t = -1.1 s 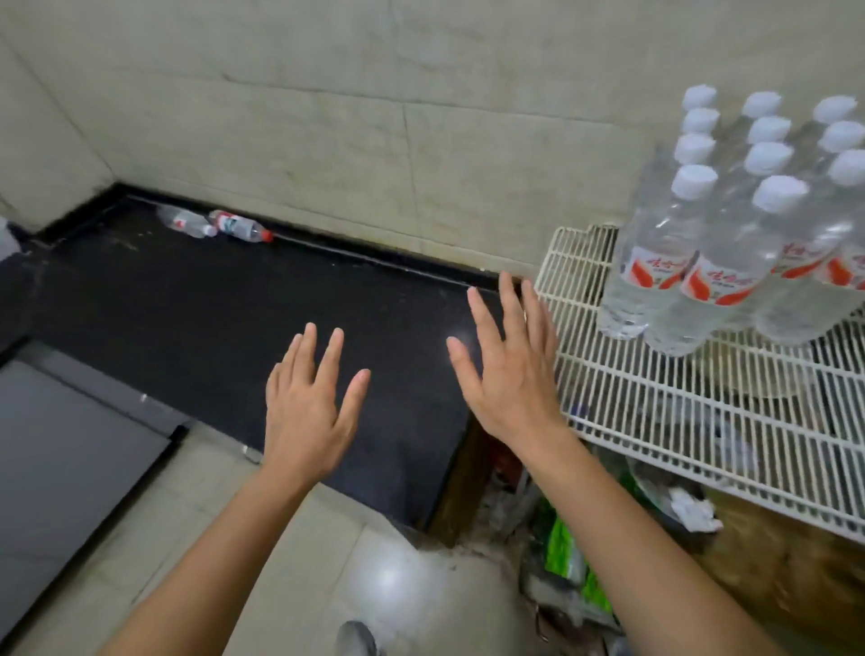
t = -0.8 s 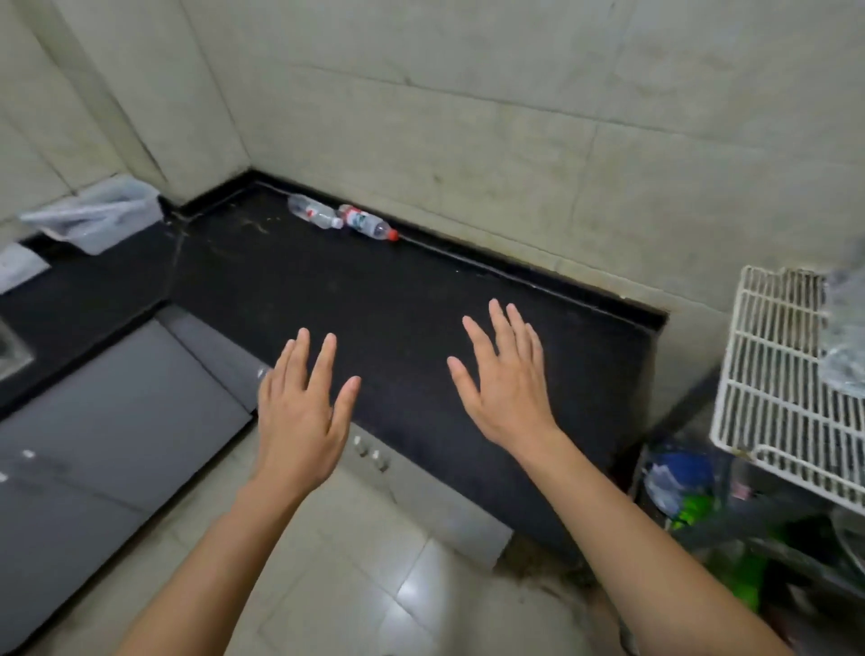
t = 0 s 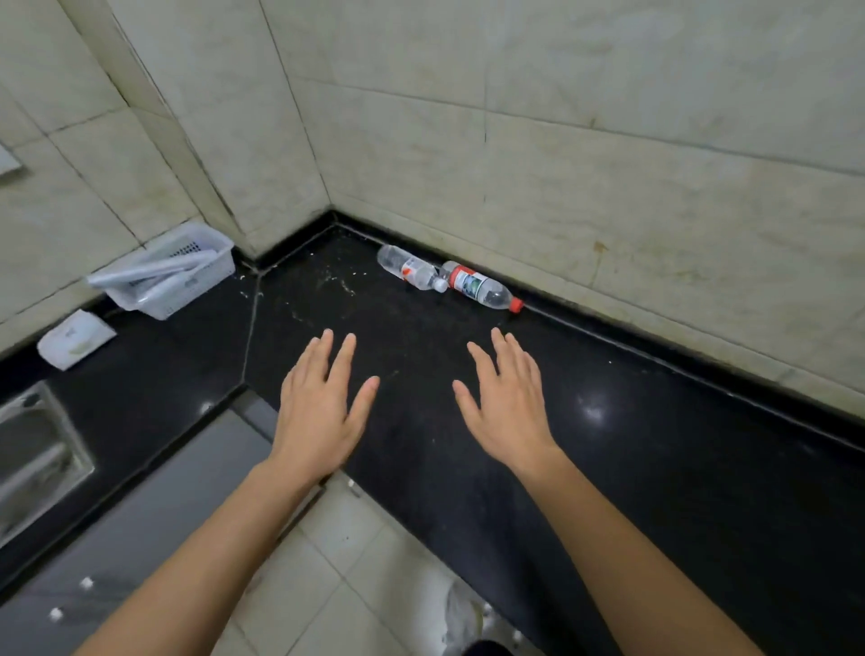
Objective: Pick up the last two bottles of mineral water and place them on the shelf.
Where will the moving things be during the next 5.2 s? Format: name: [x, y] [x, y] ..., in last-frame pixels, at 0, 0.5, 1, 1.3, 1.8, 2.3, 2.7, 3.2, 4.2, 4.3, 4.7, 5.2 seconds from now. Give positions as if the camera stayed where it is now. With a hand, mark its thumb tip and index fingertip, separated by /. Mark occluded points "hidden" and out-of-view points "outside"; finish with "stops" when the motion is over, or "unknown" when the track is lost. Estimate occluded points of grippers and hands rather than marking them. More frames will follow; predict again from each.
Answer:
clear water bottle with white cap: [409, 269] [409, 269] [410, 266] [398, 283] [384, 311] [403, 303] [401, 296] [460, 309] outside outside hidden hidden
water bottle with red cap and red label: [480, 287] [480, 287] [477, 284] [467, 301] [459, 334] [478, 339] [488, 350] [524, 364] hidden hidden hidden hidden
left hand: [370, 379]/[346, 338] [402, 300]/[390, 275] [414, 282]/[426, 255] [407, 294]/[414, 273] [397, 319]/[402, 299] [408, 307]/[400, 288] [403, 290]/[401, 286] [474, 271]/[486, 300] outside unknown
right hand: [460, 379]/[475, 342] [453, 315]/[474, 292] [469, 294]/[500, 273] [451, 309]/[485, 310] [440, 337]/[474, 345] [459, 318]/[491, 321] [460, 343]/[490, 339] [529, 316]/[527, 351] unknown

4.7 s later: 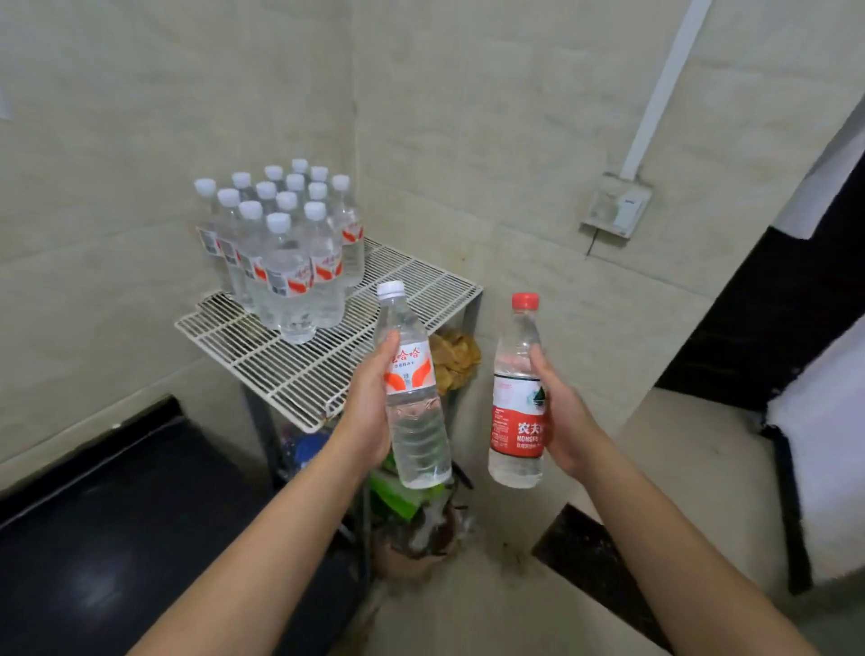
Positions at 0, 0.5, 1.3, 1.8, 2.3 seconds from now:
clear water bottle with white cap: [411, 388] [397, 262] [413, 250] [410, 256] [375, 235]
water bottle with red cap and red label: [520, 395] [464, 255] [432, 240] [423, 242] [393, 235]
left hand: [405, 338]/[423, 353] [398, 229]/[386, 236] [414, 214]/[379, 202] [405, 216]/[385, 200] [372, 197]/[358, 185]
right hand: [527, 351]/[495, 376] [467, 227]/[453, 236] [422, 223]/[414, 206] [407, 207]/[394, 197] [383, 204]/[372, 193]

